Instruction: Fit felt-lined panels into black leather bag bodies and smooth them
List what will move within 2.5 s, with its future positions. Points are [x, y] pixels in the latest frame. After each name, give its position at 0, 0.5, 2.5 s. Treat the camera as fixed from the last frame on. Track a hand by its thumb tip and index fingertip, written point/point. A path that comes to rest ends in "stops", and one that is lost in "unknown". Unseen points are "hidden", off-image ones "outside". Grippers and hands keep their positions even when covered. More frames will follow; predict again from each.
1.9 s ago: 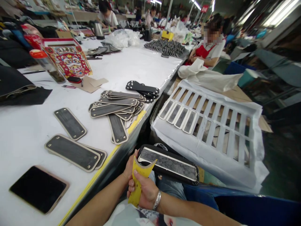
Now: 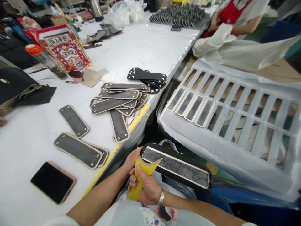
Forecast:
yellow plastic scraper: [142, 173] [143, 177] [144, 140]
left hand: [140, 147]/[148, 148] [146, 149]/[147, 157] [139, 161]/[141, 146]
right hand: [139, 165]/[132, 173] [141, 167]/[137, 174] [129, 142]/[129, 141]

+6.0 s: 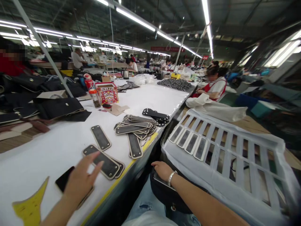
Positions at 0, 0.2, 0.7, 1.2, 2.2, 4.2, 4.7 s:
black leather bag body: [173, 193] [179, 194] [179, 193] [186, 177] stops
black felt-lined panel: [135, 145] [136, 145] [115, 135] [172, 196] [186, 186] [183, 187] [181, 189]
left hand: [113, 164]/[112, 153] [138, 162]/[139, 152] [98, 131]/[101, 134] [152, 180]/[148, 176] [158, 172]/[154, 177] unknown
right hand: [156, 167]/[151, 165] [164, 168]/[162, 162] [188, 186]/[183, 178] outside/[189, 200] [210, 192]/[214, 204] [215, 201]/[219, 210] [214, 201]/[219, 211]

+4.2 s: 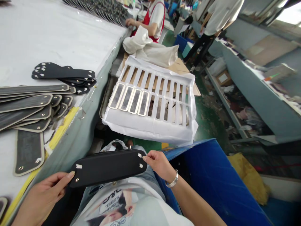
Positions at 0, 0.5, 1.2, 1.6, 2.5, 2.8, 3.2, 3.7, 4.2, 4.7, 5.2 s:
black leather bag body: [109, 153] [109, 153] [109, 153] [109, 153] [110, 161] [110, 161] [114, 159] [107, 153] [115, 155] [95, 161] [104, 157]
black felt-lined panel: [109, 168] [110, 168] [110, 168] [109, 167] [98, 174] [99, 173] [102, 168] [110, 167] [117, 166] [108, 168] [111, 167]
right hand: [144, 157]/[147, 162] [143, 158]/[148, 162] [144, 158]/[149, 164] [143, 157]/[148, 163] [85, 184]/[80, 164] [87, 183]/[80, 165] [84, 187]/[80, 167] [132, 175]/[132, 148] [135, 175]/[133, 152] [143, 171]/[144, 148] [146, 159]/[142, 152]

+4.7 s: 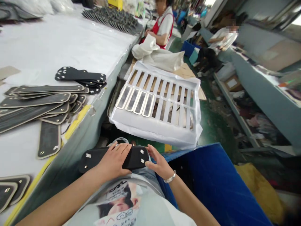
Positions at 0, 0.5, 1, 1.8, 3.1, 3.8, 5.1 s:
black leather bag body: [103, 151] [110, 149] [112, 149] [120, 150] [109, 169] [118, 169] [124, 173]
black felt-lined panel: [114, 159] [117, 158] [117, 159] [120, 160] [109, 161] [115, 161] [122, 163]
left hand: [129, 169]/[132, 147] [140, 164]/[142, 149] [140, 164]/[143, 149] [99, 164]/[98, 141] [81, 162]/[86, 152] [103, 174]/[105, 160] [115, 173]/[118, 160]
right hand: [145, 164]/[147, 145] [148, 154]/[145, 148] [147, 156]/[144, 147] [142, 162]/[143, 144] [104, 169]/[103, 150] [130, 169]/[130, 155] [135, 166]/[134, 153]

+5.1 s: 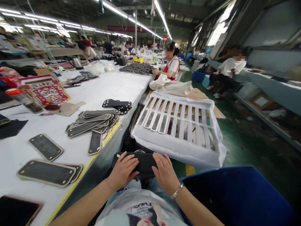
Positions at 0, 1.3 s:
black leather bag body: [143, 174] [137, 172]
left hand: [137, 170]/[140, 160] [119, 157]/[121, 150]
right hand: [153, 166]/[152, 156] [147, 159]/[146, 153]

